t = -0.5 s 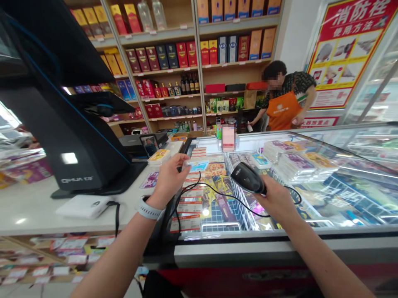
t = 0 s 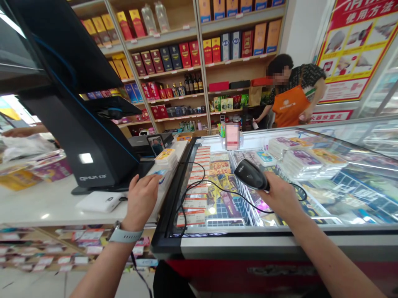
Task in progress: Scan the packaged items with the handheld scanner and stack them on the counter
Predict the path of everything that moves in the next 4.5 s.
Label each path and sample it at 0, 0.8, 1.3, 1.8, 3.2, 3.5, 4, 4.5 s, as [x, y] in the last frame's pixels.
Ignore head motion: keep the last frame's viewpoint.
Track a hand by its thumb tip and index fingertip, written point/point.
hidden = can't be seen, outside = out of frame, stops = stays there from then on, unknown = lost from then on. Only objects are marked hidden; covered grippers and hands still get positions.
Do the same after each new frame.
blue-label plastic box: [266, 157] [266, 157] hidden hidden [219, 157] stops
left hand: [157, 183]/[162, 177] [231, 180]/[235, 165] [274, 166]/[273, 160] [253, 176]/[255, 173] [216, 170]/[212, 155] [219, 169]/[216, 156] [220, 170]/[217, 157] [216, 170]/[214, 155]
right hand: [259, 186]/[259, 181] [260, 184]/[261, 179] [259, 180]/[263, 174] [262, 182]/[263, 175] [259, 185]/[259, 179] stops

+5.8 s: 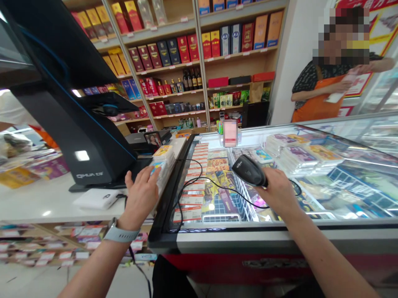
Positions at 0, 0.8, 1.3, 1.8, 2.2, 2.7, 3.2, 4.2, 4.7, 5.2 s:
blue-label plastic box: [262, 156] [262, 156] [247, 159] [232, 161] [220, 163] [213, 156] [210, 154] [212, 153] [212, 153] [209, 155]
left hand: [154, 182]/[162, 169] [264, 159]/[261, 153] [264, 165]/[264, 158] [230, 172]/[241, 169] [217, 170]/[214, 158] [211, 165]/[206, 154] [210, 162]/[203, 150] [209, 160]/[204, 149] [210, 161]/[205, 148] [206, 162]/[202, 148]
right hand: [254, 181]/[255, 177] [255, 176]/[259, 172] [256, 176]/[259, 169] [257, 176]/[261, 172] [257, 176]/[260, 171] [253, 180]/[255, 175] [253, 179]/[256, 176] [251, 181]/[253, 178] [252, 182]/[253, 178] [252, 180]/[255, 175]

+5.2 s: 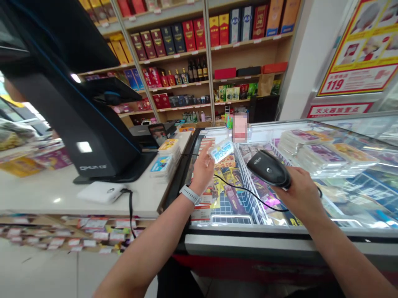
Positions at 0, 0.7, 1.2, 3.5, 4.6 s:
black handheld barcode scanner: [268, 169] [266, 170] [265, 169] [278, 163] [271, 165]
blue-label plastic box: [221, 151] [159, 166] stops
purple-label plastic box: [322, 154] [322, 154] [322, 154] hidden [229, 160]
left hand: [216, 158]/[212, 143] [146, 173]/[158, 160] [150, 177]/[161, 164] unknown
right hand: [270, 181]/[273, 175] [271, 181]/[273, 175] [271, 181]/[274, 176] [284, 177]/[286, 169] [275, 179]/[279, 176]

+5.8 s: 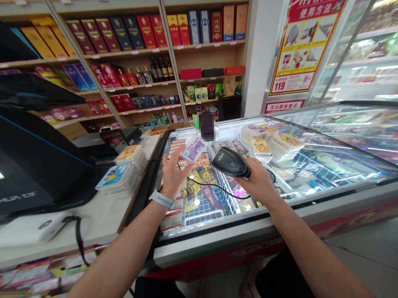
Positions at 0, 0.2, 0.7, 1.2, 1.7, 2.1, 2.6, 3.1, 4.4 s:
black handheld barcode scanner: [231, 162] [230, 162] [231, 162] [231, 162] [231, 162] [234, 158] [238, 156] [238, 157] [232, 151]
purple-label plastic box: [194, 150] [194, 149] [185, 147] [153, 167] [160, 167] stops
left hand: [193, 163]/[185, 148] [192, 163]/[185, 148] [181, 161]/[177, 144] [156, 172]/[164, 161] [165, 175]/[174, 166] [222, 168]/[225, 158] [254, 154]/[259, 149] [237, 167]/[238, 167] [219, 163]/[221, 154]
right hand: [233, 174]/[237, 170] [234, 174]/[237, 170] [235, 173]/[238, 170] [235, 173]/[237, 169] [235, 173]/[238, 170] [237, 170]/[239, 165] [240, 169]/[242, 160] [240, 168]/[244, 165] [236, 164]/[237, 161]

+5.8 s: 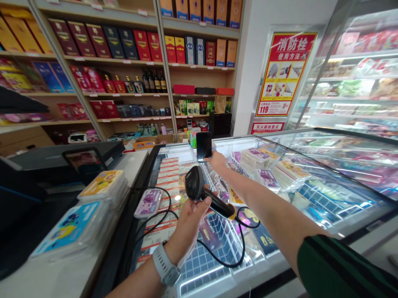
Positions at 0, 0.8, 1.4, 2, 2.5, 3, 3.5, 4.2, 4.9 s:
black handheld barcode scanner: [200, 188] [201, 187] [201, 188] [201, 187] [202, 188] [202, 188] [203, 188] [229, 190] [315, 191]
yellow-label plastic box: [236, 196] [236, 196] [236, 196] [236, 196] [236, 196] [236, 196] [236, 196] [240, 194] [243, 192]
left hand: [211, 198]/[210, 187] [210, 197]/[210, 189] [211, 197]/[211, 189] [210, 197]/[211, 190] [211, 197]/[211, 191] [210, 197]/[212, 191] [212, 198]/[213, 191] [237, 215]/[237, 201] [259, 205]/[241, 185]
right hand: [205, 159]/[213, 156] [205, 159]/[212, 158] [205, 159]/[212, 157] [205, 157]/[212, 159] [204, 159]/[211, 158] [204, 159]/[211, 158] [210, 153]/[214, 157] [236, 214]/[234, 204] [319, 210]/[298, 197]

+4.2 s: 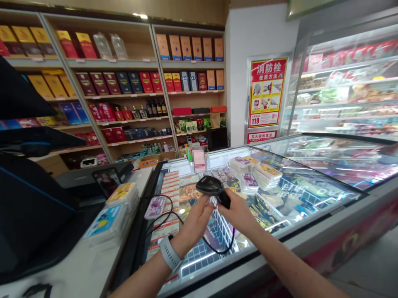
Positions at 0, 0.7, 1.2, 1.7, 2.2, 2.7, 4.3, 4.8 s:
black handheld barcode scanner: [212, 188] [266, 181] [247, 173] [222, 184] [224, 189] [231, 209] [232, 198] [231, 201]
yellow-label plastic box: [226, 191] [231, 193] [207, 191] [189, 191] [191, 191] [192, 192] [185, 189] [159, 204]
left hand: [215, 203]/[219, 195] [242, 201]/[228, 187] [207, 191]/[207, 190] [179, 192]/[187, 188] [181, 192]/[189, 188] [183, 193]/[191, 188] [181, 194]/[180, 187] [164, 210]/[156, 205]
right hand: [219, 205]/[218, 199] [266, 192]/[259, 188] [246, 183]/[247, 183] [229, 194]/[228, 188] [229, 199]/[231, 197] [242, 214]/[238, 208] [236, 209]/[237, 203] [237, 211]/[238, 204]

